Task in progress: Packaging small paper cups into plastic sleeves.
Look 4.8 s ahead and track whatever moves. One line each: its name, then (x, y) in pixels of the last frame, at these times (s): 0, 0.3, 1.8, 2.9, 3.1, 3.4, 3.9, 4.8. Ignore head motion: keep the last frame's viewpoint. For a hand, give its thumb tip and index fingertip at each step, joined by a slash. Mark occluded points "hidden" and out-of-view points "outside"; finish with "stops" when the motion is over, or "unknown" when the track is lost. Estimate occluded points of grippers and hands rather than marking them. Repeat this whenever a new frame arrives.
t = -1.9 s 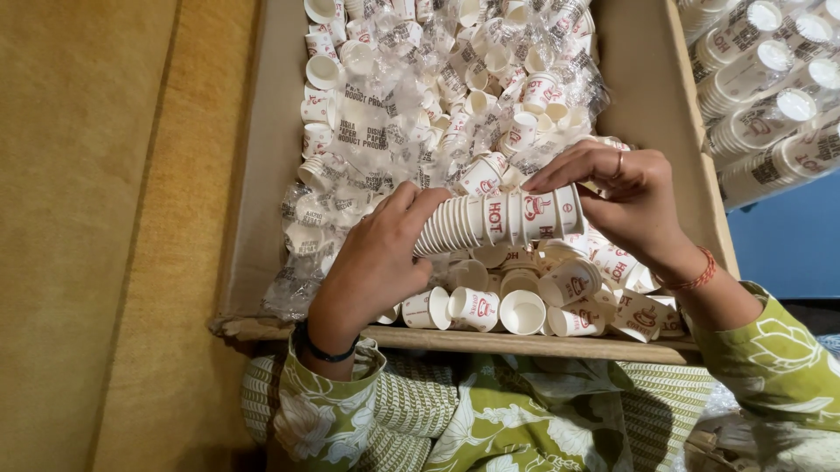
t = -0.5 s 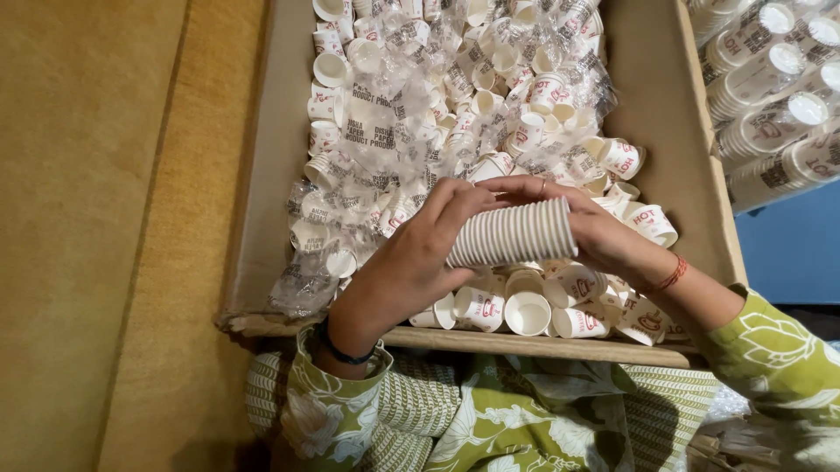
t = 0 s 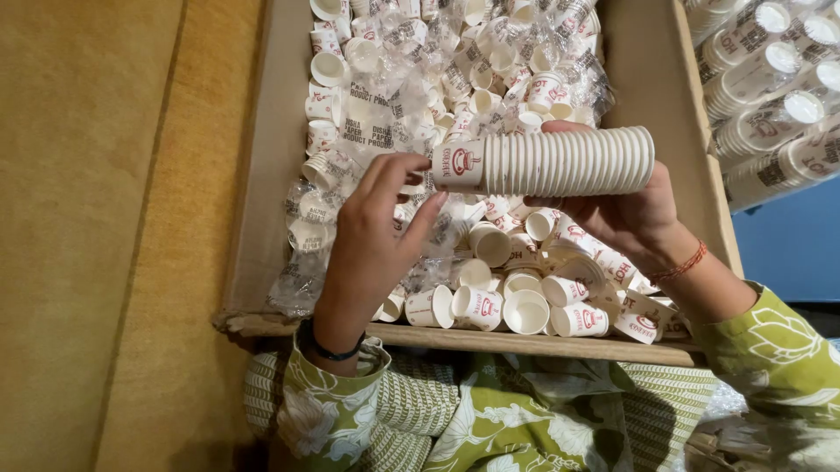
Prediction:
stack of nested paper cups: (543, 163) (561, 167) (503, 188) (459, 233) (493, 222) (501, 216) (489, 216) (429, 148)
clear printed plastic sleeve: (371, 121) (371, 121) (363, 132) (426, 226) (501, 216) (512, 208) (492, 211) (445, 147)
left hand: (446, 199)/(425, 172) (433, 211)/(427, 176) (430, 187)/(419, 183) (574, 283)/(561, 276) (521, 244)/(513, 219) (526, 271)/(520, 191) (503, 251)/(482, 174) (349, 163)/(368, 155)
right hand: (604, 143)/(548, 136) (627, 123)/(534, 125) (554, 191)/(521, 168) (520, 229)/(507, 190) (538, 213)/(540, 169) (567, 193)/(560, 177) (548, 244)/(519, 224) (568, 180)/(596, 100)

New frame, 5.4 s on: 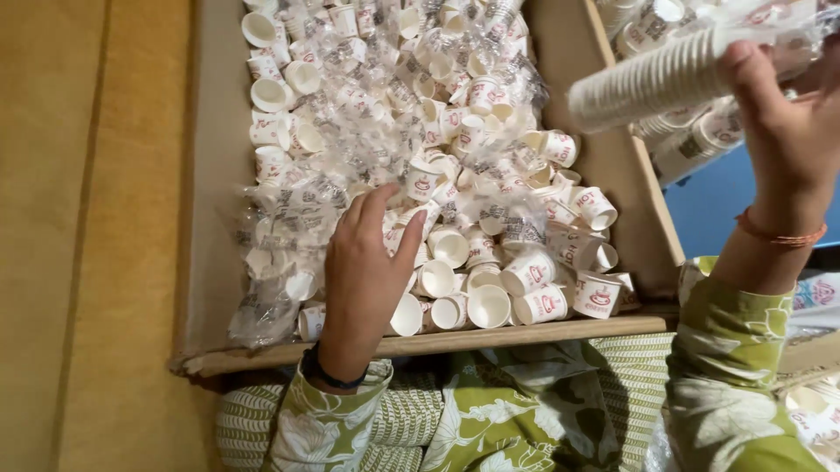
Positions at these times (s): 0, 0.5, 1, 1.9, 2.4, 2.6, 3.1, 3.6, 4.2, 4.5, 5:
stack of nested paper cups: (676, 73) (739, 147) (704, 143) (677, 128) stops
clear printed plastic sleeve: (696, 68) (753, 138) (714, 138) (681, 126) stops
stack of nested paper cups: (352, 221) (352, 221) (352, 221) (356, 233) (366, 227) (400, 223) (390, 237) (399, 244) (403, 243) (412, 237) (413, 241)
left hand: (417, 213)/(387, 181) (425, 227)/(400, 201) (426, 230)/(397, 209) (333, 246)/(302, 225) (371, 263)/(344, 222) (397, 260)/(365, 185) (382, 264)/(387, 201) (398, 279)/(400, 188) (396, 269)/(398, 194) stops
right hand: (741, 77)/(780, 38) (769, 113)/(816, 89) (705, 154)/(731, 119) (383, 209)/(378, 197) (381, 220)/(359, 186) (429, 196)/(398, 170) (484, 203)/(466, 183) (474, 215)/(463, 194) (482, 211)/(475, 190) stops

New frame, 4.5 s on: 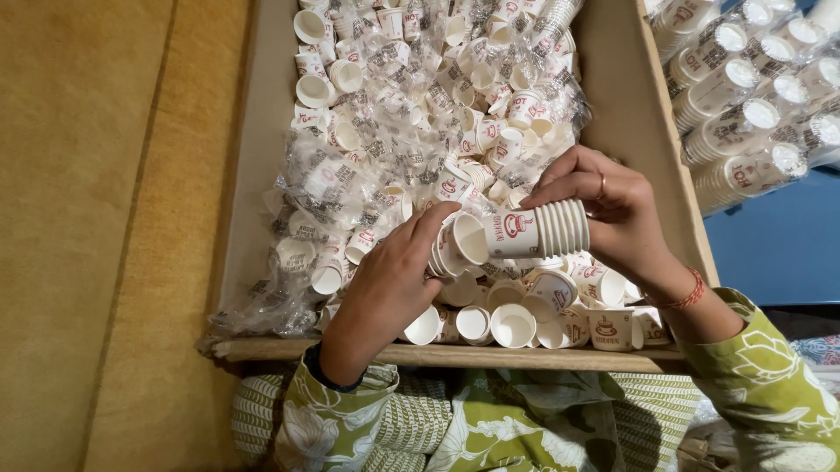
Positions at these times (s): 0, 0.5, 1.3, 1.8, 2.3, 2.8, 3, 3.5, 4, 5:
stack of nested paper cups: (453, 245) (453, 249) (452, 243) (452, 243) (451, 244) (452, 243) (452, 244) (454, 244) (455, 238) (420, 223)
left hand: (434, 278)/(447, 203) (432, 280)/(452, 205) (429, 274)/(448, 203) (413, 270)/(448, 202) (415, 270)/(441, 205) (416, 272)/(443, 205) (419, 275)/(445, 207) (417, 275)/(445, 210) (429, 275)/(442, 201) (417, 258)/(409, 188)
right hand: (536, 229)/(530, 204) (535, 224)/(531, 205) (546, 213)/(546, 193) (540, 222)/(538, 204) (535, 229)/(536, 217) (548, 215)/(546, 197) (534, 221)/(529, 210) (538, 221)/(531, 201) (540, 206)/(505, 183) (534, 207)/(518, 196)

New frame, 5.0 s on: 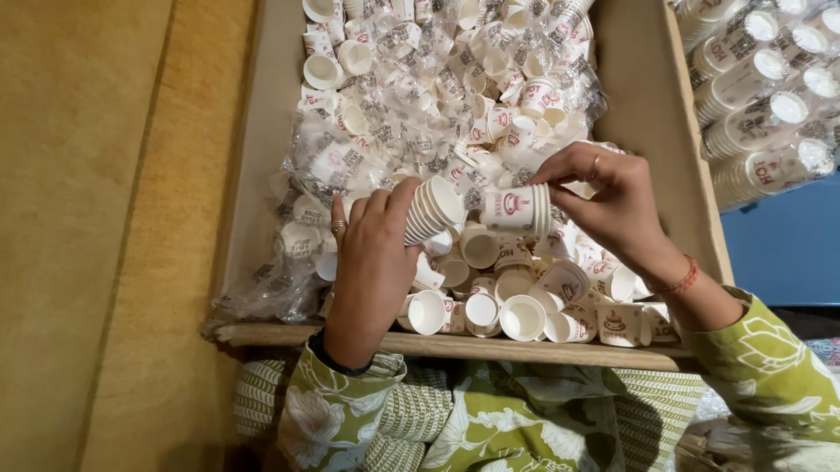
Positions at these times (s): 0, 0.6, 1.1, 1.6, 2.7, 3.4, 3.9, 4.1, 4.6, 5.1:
stack of nested paper cups: (428, 212) (444, 230) (456, 233) (448, 208) (437, 188) (433, 189) (424, 197) (425, 207) (427, 211) (441, 220)
short stack of paper cups: (517, 210) (529, 214) (542, 213) hidden hidden hidden hidden hidden hidden hidden
short stack of paper cups: hidden hidden hidden hidden hidden hidden (509, 158) (484, 179) (492, 208) (537, 180)
larger white paper cup: hidden hidden hidden hidden hidden hidden (566, 135) (519, 166) (579, 315) (579, 315)
left hand: (423, 248)/(417, 176) (436, 273)/(443, 198) (418, 264)/(447, 201) (437, 256)/(428, 186) (442, 228)/(410, 165) (431, 228)/(405, 165) (409, 238)/(399, 176) (408, 245)/(402, 185) (404, 245)/(404, 188) (418, 257)/(419, 193)
right hand: (546, 198)/(530, 187) (557, 198)/(542, 190) (561, 194)/(540, 181) (518, 206)/(506, 150) (476, 194)/(468, 191) (476, 205)/(462, 191) (555, 171)/(530, 98) (541, 187)/(498, 142) (511, 236)/(467, 174) (541, 168)/(535, 155)

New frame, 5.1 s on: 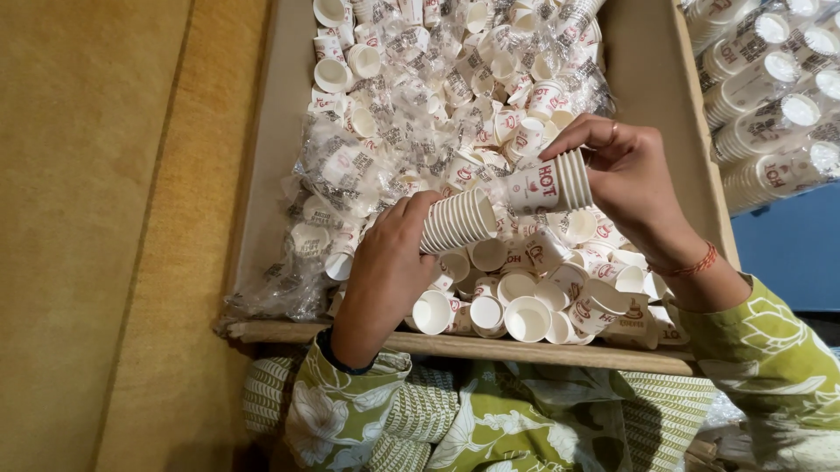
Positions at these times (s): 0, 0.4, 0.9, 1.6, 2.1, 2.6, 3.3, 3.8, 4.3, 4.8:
short stack of paper cups: (549, 185) (545, 200) (560, 188) (533, 198) hidden hidden hidden hidden hidden hidden
short stack of paper cups: hidden hidden hidden hidden hidden (521, 208) (565, 185) (576, 172) stops
right hand: (553, 172)/(546, 160) (547, 190)/(528, 179) (551, 178)/(545, 168) (549, 171)/(530, 169) (513, 187)/(485, 165) (518, 213)/(497, 205) (566, 177)/(553, 161) (580, 162)/(576, 145) (576, 156)/(573, 142) (583, 153)/(584, 142)

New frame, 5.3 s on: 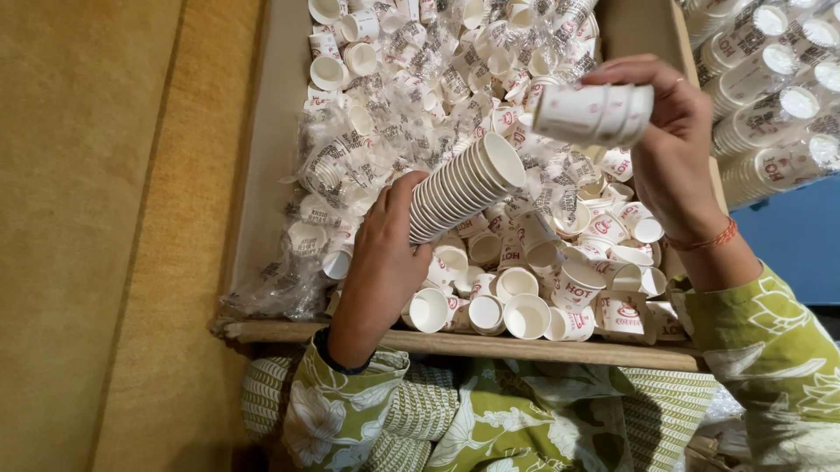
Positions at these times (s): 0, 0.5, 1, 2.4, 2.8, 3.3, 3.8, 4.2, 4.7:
stack of nested paper cups: (459, 191) (483, 233) (527, 134) (492, 211) (480, 206) (495, 194) (484, 186) (477, 201) (476, 228)
clear printed plastic sleeve: hidden hidden (327, 147) (360, 96) (364, 132) (366, 138) (390, 151) (371, 204) (392, 238)
left hand: (428, 247)/(421, 174) (422, 230)/(463, 172) (328, 199)/(319, 157) (413, 203)/(408, 187) (406, 205)/(359, 162) (404, 212)/(384, 158) (429, 216)/(410, 161) (469, 243)/(451, 187) (479, 222)/(402, 172)
right hand: (609, 105)/(607, 87) (508, 218)/(464, 193) (565, 124)/(511, 90) (525, 214)/(481, 156) (513, 247)/(489, 160) (550, 209)/(490, 158) (529, 191)/(510, 173) (518, 204)/(508, 178) (524, 243)/(483, 210)

